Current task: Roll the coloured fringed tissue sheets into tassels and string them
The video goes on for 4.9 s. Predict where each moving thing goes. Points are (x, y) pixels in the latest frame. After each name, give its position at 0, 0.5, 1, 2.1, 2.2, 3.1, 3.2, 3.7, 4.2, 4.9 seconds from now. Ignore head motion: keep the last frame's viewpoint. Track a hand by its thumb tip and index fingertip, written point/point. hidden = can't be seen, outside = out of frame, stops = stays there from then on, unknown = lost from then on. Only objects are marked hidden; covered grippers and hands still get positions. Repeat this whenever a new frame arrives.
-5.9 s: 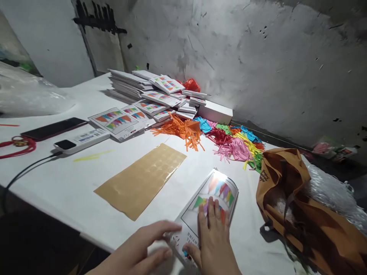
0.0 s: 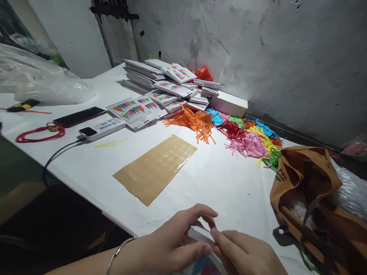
flat white tassel garland package: (202, 261) (199, 244) (206, 256) outside outside outside (216, 274) (182, 271) outside (53, 253)
left hand: (211, 247)/(215, 218) (210, 259)/(216, 208) (208, 235)/(212, 216) (209, 245)/(220, 262) (210, 247)/(219, 265) (224, 253)/(229, 259) (215, 248)/(224, 250) (195, 242)/(203, 237) (59, 228)/(79, 226) (106, 213)/(122, 216)

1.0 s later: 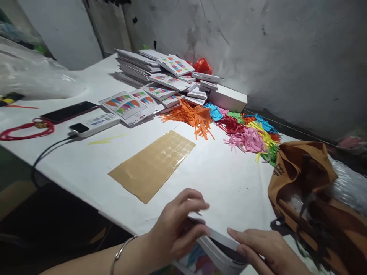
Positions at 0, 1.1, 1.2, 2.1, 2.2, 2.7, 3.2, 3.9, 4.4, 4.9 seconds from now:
flat white tassel garland package: (206, 254) outside (222, 274) outside (217, 270) (182, 269) outside (46, 255) (66, 240) (71, 234)
tan sheet of round stickers: (154, 165) (154, 165) (154, 165) (154, 165) (154, 165) (154, 165) (154, 165) (153, 169) (142, 167) (144, 166)
left hand: (208, 232)/(212, 214) (209, 241)/(220, 258) (210, 244)/(220, 261) (224, 250)/(229, 254) (215, 245)/(224, 246) (195, 240)/(203, 235) (50, 231)/(72, 227) (102, 213)/(119, 215) (106, 209)/(138, 195) (109, 208)/(141, 190)

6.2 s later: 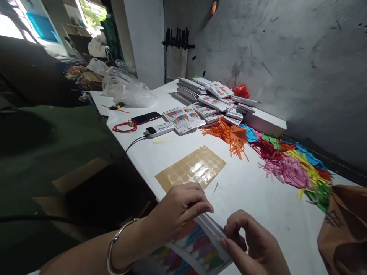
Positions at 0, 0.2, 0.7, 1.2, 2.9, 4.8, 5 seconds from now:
flat white tassel garland package: (186, 248) (185, 253) (181, 259) (179, 259) (223, 98) stops
brown fabric bag: (347, 233) (347, 233) (347, 233) (347, 233) (347, 233) outside outside
left hand: (215, 203)/(211, 215) (223, 210)/(217, 221) (218, 235)/(218, 229) (220, 233)/(219, 228) unknown

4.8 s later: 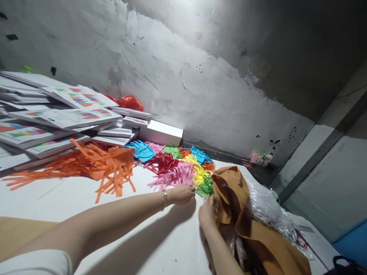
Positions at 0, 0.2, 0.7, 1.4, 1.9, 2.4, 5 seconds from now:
brown fabric bag: (249, 225) (249, 215) (120, 269) stops
green fringed tissue sheet: hidden hidden (207, 186) (205, 189) (205, 189) (205, 190) outside
left hand: (191, 199)/(193, 194) (190, 194)/(192, 189) (200, 194)/(199, 193) (204, 197)/(204, 198) stops
right hand: (198, 201)/(202, 194) (218, 201)/(221, 197) (197, 195)/(200, 192) (205, 198)/(199, 195) (204, 199)/(201, 194) (203, 205)/(201, 206) unknown

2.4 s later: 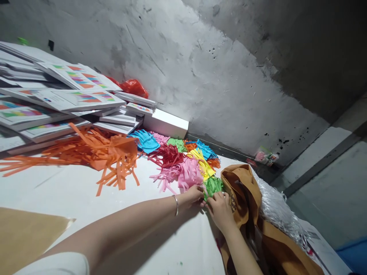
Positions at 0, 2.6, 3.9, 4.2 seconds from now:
green fringed tissue sheet: (212, 189) outside stops

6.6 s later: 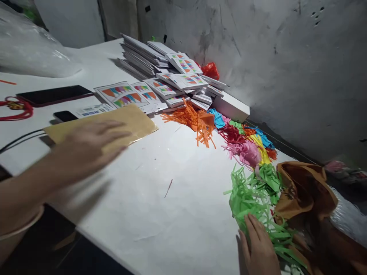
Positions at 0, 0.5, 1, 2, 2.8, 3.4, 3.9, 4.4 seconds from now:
tan sheet of round stickers: (106, 130) (127, 138) stops
green fringed tissue sheet: (255, 210) (256, 229) (252, 220) (204, 206) (206, 211) (208, 210) (207, 214) (207, 213)
left hand: (127, 146)/(133, 138) (236, 218)/(234, 220) (211, 177)/(218, 181) (189, 223)/(192, 229) (188, 225)/(190, 225) (191, 232)/(189, 225) (200, 193)/(194, 199) (198, 191)/(194, 192)
right hand: (240, 232)/(244, 216) (250, 243)/(245, 232) (267, 245)/(254, 232) (217, 236)/(208, 233) (219, 230)/(210, 231) (217, 231)/(209, 227) (219, 203)/(218, 211) (225, 202)/(221, 197)

